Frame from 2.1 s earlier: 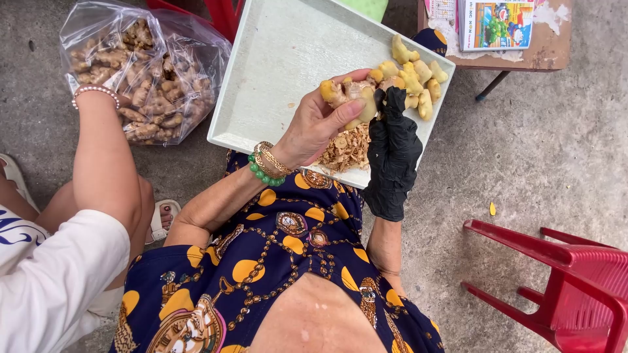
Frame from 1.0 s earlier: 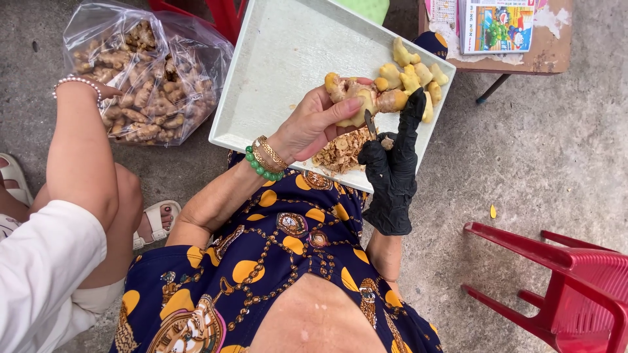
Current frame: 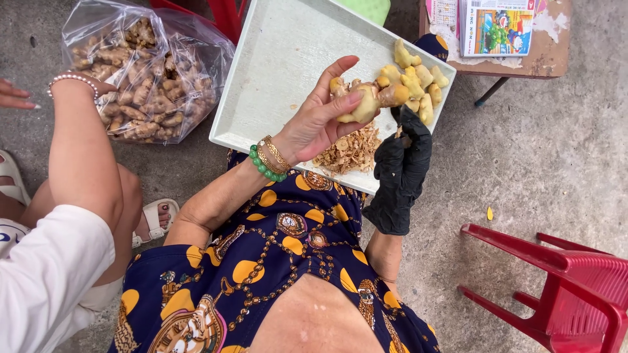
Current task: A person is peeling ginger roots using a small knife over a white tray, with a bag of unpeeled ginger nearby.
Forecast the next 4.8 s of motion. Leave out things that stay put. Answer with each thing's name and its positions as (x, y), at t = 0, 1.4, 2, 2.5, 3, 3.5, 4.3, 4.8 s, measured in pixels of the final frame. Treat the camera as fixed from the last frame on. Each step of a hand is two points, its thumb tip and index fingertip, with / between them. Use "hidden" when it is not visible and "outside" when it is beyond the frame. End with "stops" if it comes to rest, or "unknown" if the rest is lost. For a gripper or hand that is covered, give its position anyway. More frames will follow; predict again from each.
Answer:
small knife with yellow handle: (395, 141) (378, 143) (379, 140) (381, 139) (383, 140) (400, 153) (382, 147) (379, 144)
left hand: (356, 98)/(355, 60) (373, 120)/(377, 86) (374, 120)/(380, 92) (372, 120)/(380, 94) (373, 122)/(380, 95) (370, 111)/(370, 81) (366, 117)/(379, 77) (371, 123)/(379, 81)
right hand: (394, 134)/(418, 106) (368, 147)/(374, 128) (362, 140)/(380, 118) (364, 138)/(384, 116) (380, 141)/(381, 121) (409, 139)/(389, 128) (385, 134)/(393, 116) (366, 143)/(385, 123)

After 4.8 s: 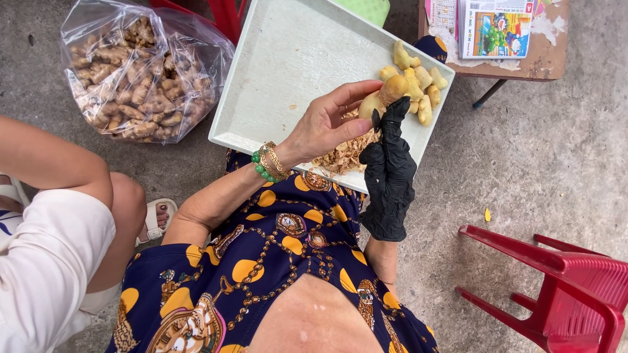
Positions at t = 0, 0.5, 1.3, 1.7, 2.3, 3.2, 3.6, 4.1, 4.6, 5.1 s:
left hand: (371, 124)/(379, 81) (372, 124)/(374, 80) (371, 131)/(382, 95) (366, 124)/(381, 90) (366, 117)/(377, 85) (363, 114)/(375, 78) (367, 119)/(375, 70) (368, 124)/(371, 71) (369, 126)/(370, 73) (363, 117)/(374, 81)
right hand: (365, 143)/(384, 123) (348, 142)/(376, 122) (388, 139)/(389, 123) (373, 142)/(383, 124) (361, 143)/(396, 115) (379, 135)/(393, 107) (371, 141)/(392, 106) (358, 139)/(384, 114) (373, 133)/(389, 112) (376, 133)/(389, 108)

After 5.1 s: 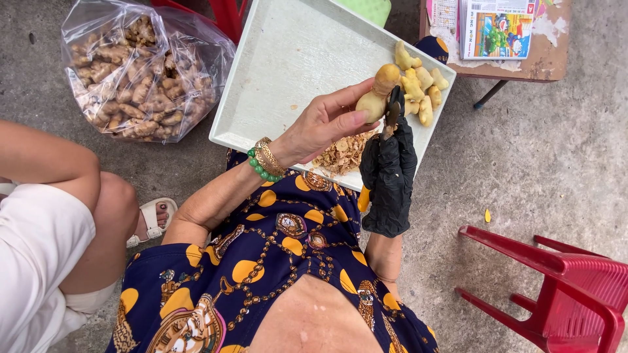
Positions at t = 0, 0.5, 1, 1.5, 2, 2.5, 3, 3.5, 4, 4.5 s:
partly peeled ginger root: (377, 96) (372, 99) (373, 101) (375, 110) (371, 100) (373, 104) (377, 98) (375, 93) (375, 101) (377, 107)
small knife with yellow handle: (384, 145) (377, 146) (376, 147) (385, 148) (372, 147) (377, 144) (403, 155) (401, 153) (379, 147) (384, 145)
left hand: (366, 117)/(377, 81) (371, 123)/(379, 73) (366, 121)/(377, 79) (362, 120)/(382, 93) (369, 123)/(379, 74) (377, 128)/(384, 70) (362, 99)/(387, 77) (365, 93)/(392, 74) (374, 122)/(386, 75) (376, 129)/(388, 78)
right hand: (378, 133)/(391, 108) (372, 135)/(383, 107) (378, 137)/(385, 107) (383, 129)/(399, 100) (363, 137)/(387, 111) (371, 138)/(396, 110) (439, 97)/(437, 73) (419, 105)/(426, 79) (381, 127)/(402, 101) (373, 133)/(398, 104)

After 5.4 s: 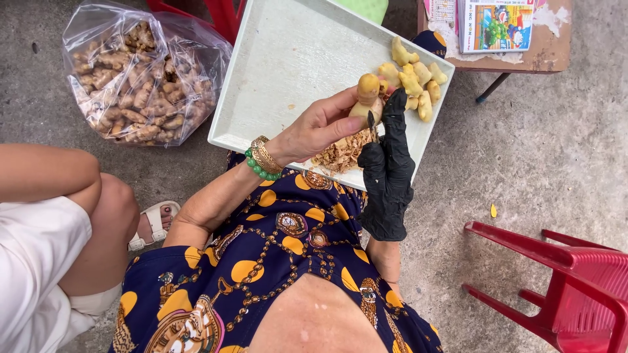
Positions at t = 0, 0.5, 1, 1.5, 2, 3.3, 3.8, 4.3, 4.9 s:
small knife with yellow handle: (375, 144) (373, 145) (374, 144) (374, 136) (373, 136) (374, 137) (381, 137) (376, 139) (388, 146)
left hand: (360, 120)/(378, 83) (363, 118)/(378, 70) (366, 122)/(383, 75) (363, 113)/(379, 70) (367, 117)/(382, 75) (367, 113)/(371, 71) (370, 122)/(376, 80) (369, 118)/(375, 69) (370, 120)/(379, 76)
right hand: (374, 141)/(395, 115) (364, 132)/(390, 105) (351, 132)/(383, 105) (360, 131)/(377, 113) (356, 125)/(384, 103) (352, 126)/(386, 103) (362, 135)/(392, 112) (357, 129)/(381, 104) (377, 144)/(387, 118)

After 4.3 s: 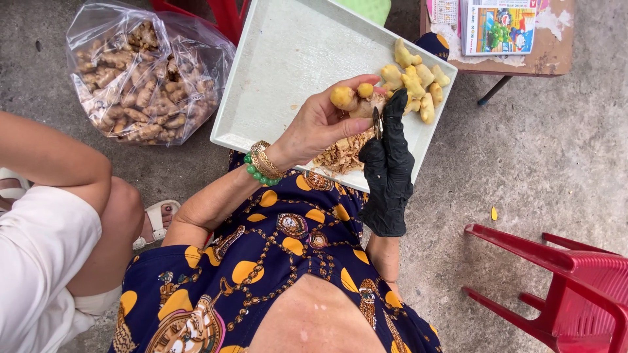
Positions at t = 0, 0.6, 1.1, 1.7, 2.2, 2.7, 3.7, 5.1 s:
small knife with yellow handle: (379, 140) (390, 147) (377, 143) (386, 142) (381, 142) (373, 143) (376, 134) (379, 134)
left hand: (372, 120)/(379, 70) (373, 122)/(383, 78) (370, 124)/(380, 86) (372, 123)/(383, 85) (372, 118)/(381, 81) (365, 114)/(369, 76) (367, 121)/(370, 84) (364, 121)/(369, 86)
right hand: (360, 131)/(384, 105) (379, 146)/(390, 120) (365, 135)/(393, 116) (382, 136)/(396, 110) (370, 137)/(392, 104) (374, 131)/(390, 102) (361, 136)/(385, 113) (365, 126)/(389, 108)

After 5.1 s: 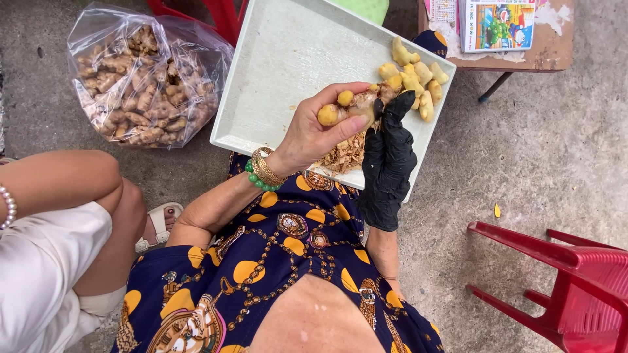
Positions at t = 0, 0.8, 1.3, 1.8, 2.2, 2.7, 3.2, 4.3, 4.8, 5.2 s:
small knife with yellow handle: (376, 133) (392, 142) (384, 145) (377, 141) (394, 143) (385, 144) (385, 140) (385, 143) (381, 136) (389, 151)
left hand: (360, 121)/(365, 86) (353, 104)/(364, 80) (360, 118)/(371, 87) (364, 122)/(371, 86) (368, 123)/(373, 86) (362, 125)/(371, 89) (365, 129)/(375, 92) (354, 118)/(368, 88) (356, 124)/(370, 92) (354, 113)/(369, 86)
right hand: (362, 126)/(385, 108) (392, 136)/(378, 119) (383, 136)/(385, 122) (366, 131)/(386, 126) (372, 127)/(406, 104) (373, 138)/(405, 112) (377, 129)/(404, 100) (383, 126)/(401, 100) (375, 136)/(390, 113) (386, 134)/(401, 113)

